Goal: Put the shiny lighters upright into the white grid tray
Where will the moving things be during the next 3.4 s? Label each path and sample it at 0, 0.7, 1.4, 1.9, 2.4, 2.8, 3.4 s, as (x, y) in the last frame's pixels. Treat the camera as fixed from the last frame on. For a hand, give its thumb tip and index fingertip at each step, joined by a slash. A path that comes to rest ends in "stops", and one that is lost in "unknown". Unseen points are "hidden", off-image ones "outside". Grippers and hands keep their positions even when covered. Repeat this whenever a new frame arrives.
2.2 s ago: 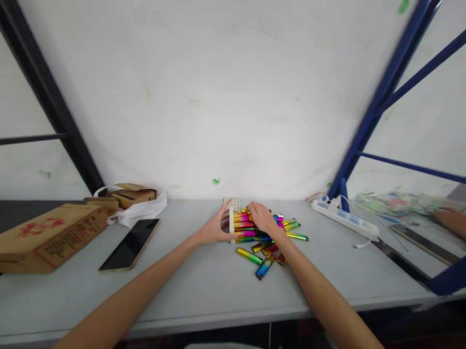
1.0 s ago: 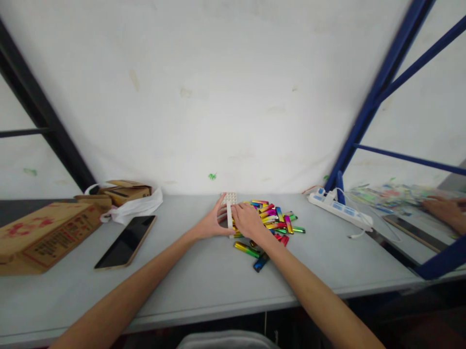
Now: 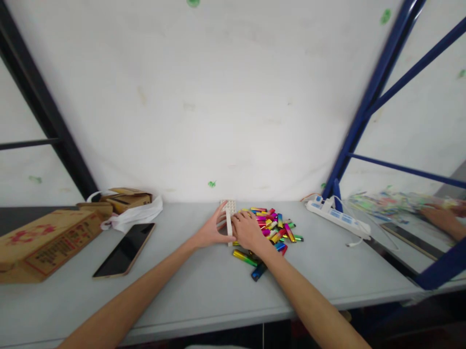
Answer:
white grid tray: (229, 225) (225, 228) (199, 209) (201, 208) stops
white grid tray: (229, 206) (229, 206) (229, 206) (229, 206) (232, 205) (229, 212) (215, 217)
left hand: (236, 239)/(227, 199) (230, 238)/(230, 208) (198, 218)/(196, 209) (198, 215)/(200, 205) (225, 216)/(226, 212) (209, 222)/(209, 225) (203, 250)/(196, 245)
right hand: (232, 223)/(232, 219) (226, 234)/(225, 229) (238, 213)/(237, 210) (239, 213)/(238, 213) (243, 211)/(243, 208) (260, 203)/(260, 201) (255, 215)/(253, 213)

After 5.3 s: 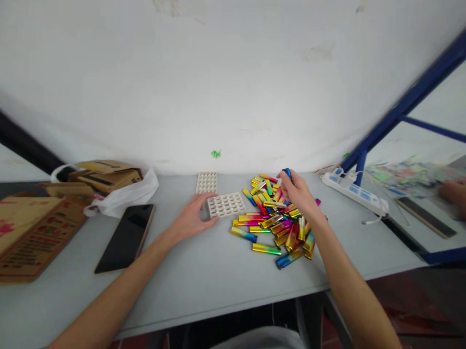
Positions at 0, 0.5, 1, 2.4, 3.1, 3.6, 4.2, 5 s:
white grid tray: (226, 205) (229, 204) (240, 203) (235, 206) stops
blue and gold lighter: hidden (269, 191) (267, 196) (222, 191) stops
red and gold lighter: hidden hidden hidden hidden (249, 196) (252, 184) (249, 199) (226, 196)
left hand: (217, 216)/(217, 197) (220, 217)/(218, 198) (228, 214)/(227, 195) (227, 216)/(221, 198) stops

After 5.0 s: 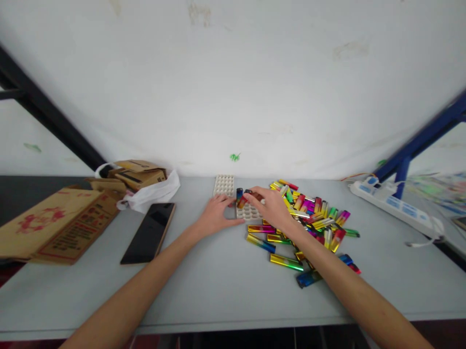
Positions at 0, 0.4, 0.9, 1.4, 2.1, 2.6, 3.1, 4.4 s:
green and gold lighter: (286, 263) (286, 263) (286, 263) (286, 262) (286, 194) (278, 198) (281, 202) (240, 203)
right hand: (244, 196)/(246, 201) (243, 198)/(246, 198) (241, 201)/(246, 198) (289, 268)/(289, 259) (285, 182)/(281, 192) (271, 191)/(279, 208) (269, 196)/(277, 208) (255, 200)/(260, 201)

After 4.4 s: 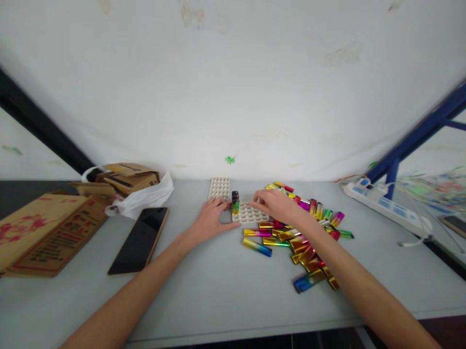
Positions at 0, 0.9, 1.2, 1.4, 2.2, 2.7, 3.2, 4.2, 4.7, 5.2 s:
red and gold lighter: (283, 186) (288, 187) (287, 187) (291, 176) (262, 198) (262, 204) (251, 205) (238, 209) stops
blue and gold lighter: (257, 247) (257, 247) (257, 247) (257, 247) (257, 247) (257, 247) (257, 247) (257, 247) (257, 247) (254, 232)
right hand: (251, 203)/(256, 204) (286, 191)/(284, 190) (286, 190)/(286, 191) (287, 177)/(286, 178) (251, 195)/(260, 210) (253, 202)/(262, 214) (243, 204)/(249, 213) (232, 213)/(240, 209) (258, 254)/(261, 245) (263, 229)/(261, 230)

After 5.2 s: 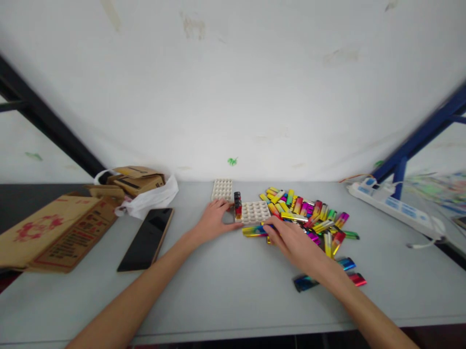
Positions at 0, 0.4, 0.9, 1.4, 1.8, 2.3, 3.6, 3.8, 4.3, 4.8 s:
blue and gold lighter: (256, 232) (262, 206) (262, 204) (264, 209) (255, 208) (242, 214) (237, 215) stops
silver and gold lighter: hidden hidden hidden hidden hidden hidden (281, 190) (278, 195) (276, 183) (266, 193)
right hand: (265, 229)/(263, 230) (267, 190)/(264, 195) (260, 193)/(257, 208) (259, 195)/(265, 215) (251, 201)/(248, 209) (239, 215)/(242, 215) (279, 193)/(272, 192) (280, 198)/(274, 198) (271, 185)/(271, 184) (260, 191)/(263, 204)

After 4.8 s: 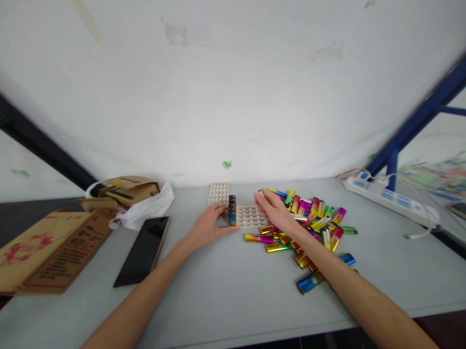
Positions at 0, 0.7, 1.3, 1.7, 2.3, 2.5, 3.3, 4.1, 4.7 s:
silver and gold lighter: (261, 195) (256, 199) (242, 204) stops
blue and gold lighter: (312, 281) (312, 281) (312, 281) (312, 281) (304, 271) (299, 265) (256, 206) (254, 215) (246, 208)
right hand: (255, 193)/(260, 206) (251, 199)/(256, 210) (242, 207)/(243, 207) (254, 204)/(251, 197) (318, 275)/(308, 266) (310, 268)/(303, 263) (251, 199)/(255, 213) (251, 201)/(248, 219) (246, 208)/(245, 207)

